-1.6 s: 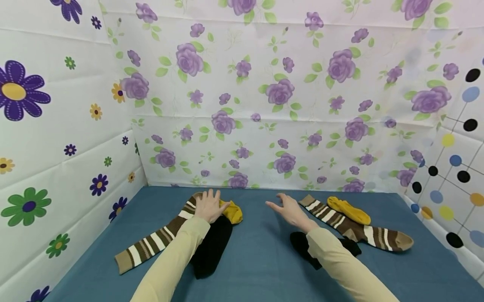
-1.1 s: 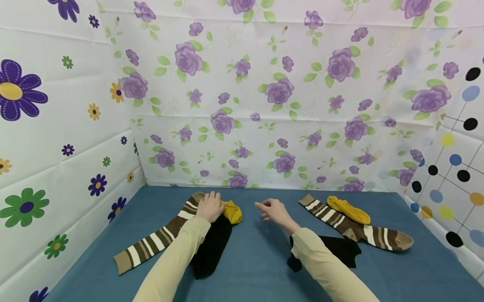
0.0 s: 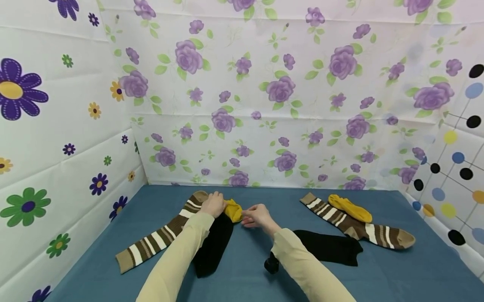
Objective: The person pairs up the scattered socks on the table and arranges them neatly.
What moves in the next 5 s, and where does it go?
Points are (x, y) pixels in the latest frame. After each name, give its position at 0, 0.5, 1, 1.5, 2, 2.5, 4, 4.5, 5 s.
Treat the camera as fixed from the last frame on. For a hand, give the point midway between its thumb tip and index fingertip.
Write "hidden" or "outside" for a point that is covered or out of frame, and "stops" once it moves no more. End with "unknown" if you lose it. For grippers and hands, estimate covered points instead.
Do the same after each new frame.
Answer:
yellow ankle sock: (232, 210) (232, 210) (232, 210) (234, 211) (237, 210) (241, 209) (252, 210) (257, 209) (259, 210)
left hand: (223, 200) (222, 201) (222, 201) (220, 201) (222, 201) (225, 201) (239, 203) (241, 202) (243, 203)
right hand: (240, 211) (236, 216) (237, 215) (241, 214) (246, 212) (251, 209) (265, 207) (269, 206) (272, 207)

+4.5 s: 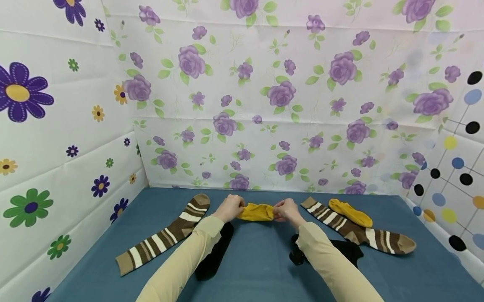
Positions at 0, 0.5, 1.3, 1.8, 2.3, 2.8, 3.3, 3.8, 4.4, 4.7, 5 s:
yellow ankle sock: (257, 212) (260, 213) (263, 217) (265, 219) (266, 221) stops
left hand: (241, 205) (243, 206) (246, 209) (248, 212) (250, 214) (251, 217) stops
right hand: (270, 209) (273, 210) (276, 212) (279, 214) (280, 217) (281, 219) stops

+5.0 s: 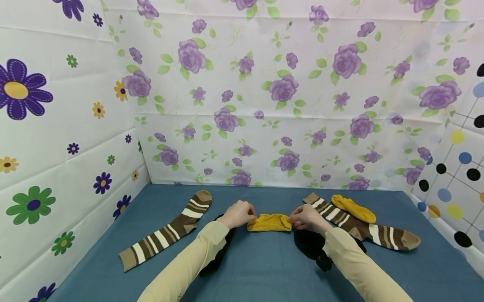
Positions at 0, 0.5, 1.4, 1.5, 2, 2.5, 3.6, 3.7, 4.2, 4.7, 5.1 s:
left hand: (253, 216) (252, 211) (264, 207) (266, 206) (274, 208) (283, 207) (299, 210) (300, 210) (307, 206) (315, 208) (318, 206)
right hand: (285, 217) (289, 215) (303, 214) (305, 214) (317, 210) (330, 209) (350, 210) (352, 210) (358, 208) (360, 208) (363, 208)

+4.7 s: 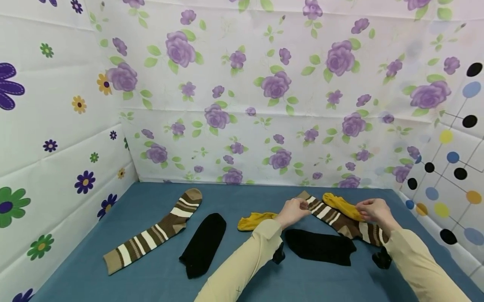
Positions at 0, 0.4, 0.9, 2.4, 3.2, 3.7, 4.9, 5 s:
yellow ankle sock: (344, 207) (344, 207) (344, 207) (345, 204) (339, 201) (334, 202) (324, 206) (324, 207)
left hand: (306, 207) (309, 205) (312, 201) (322, 205) (331, 209) (327, 209) (320, 216) (318, 214)
right hand: (350, 206) (353, 206) (355, 207) (355, 212) (349, 211) (341, 212) (330, 214) (330, 214)

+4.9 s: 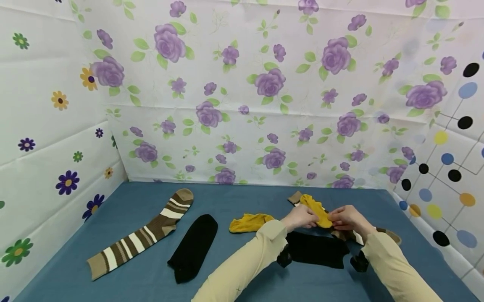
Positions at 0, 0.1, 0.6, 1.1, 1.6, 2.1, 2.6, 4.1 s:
yellow ankle sock: (317, 211) (317, 211) (316, 212) (315, 213) (314, 216) (314, 221) (314, 224) (305, 212)
left hand: (314, 218) (312, 215) (298, 206) (297, 204) (295, 198) (297, 204) (295, 207) (280, 204)
right hand: (324, 215) (324, 215) (322, 215) (320, 215) (317, 215) (317, 217) (319, 222) (311, 206)

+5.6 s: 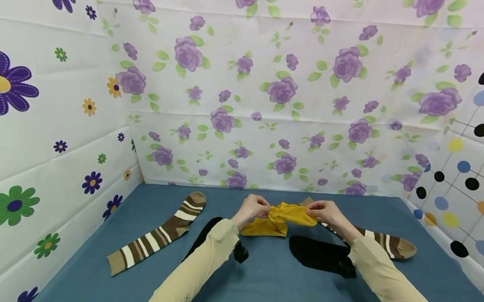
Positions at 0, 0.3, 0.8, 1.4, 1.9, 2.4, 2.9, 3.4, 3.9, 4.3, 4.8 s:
yellow ankle sock: (292, 215) (288, 215) (278, 218) (269, 222) (266, 222) (266, 223) (265, 222) (265, 223) (267, 224) stops
left hand: (266, 208) (263, 208) (254, 211) (246, 214) (243, 217) (243, 215) (243, 214) (256, 212) (257, 220) stops
right hand: (302, 208) (298, 208) (289, 210) (279, 214) (277, 215) (277, 214) (274, 214) (269, 220) stops

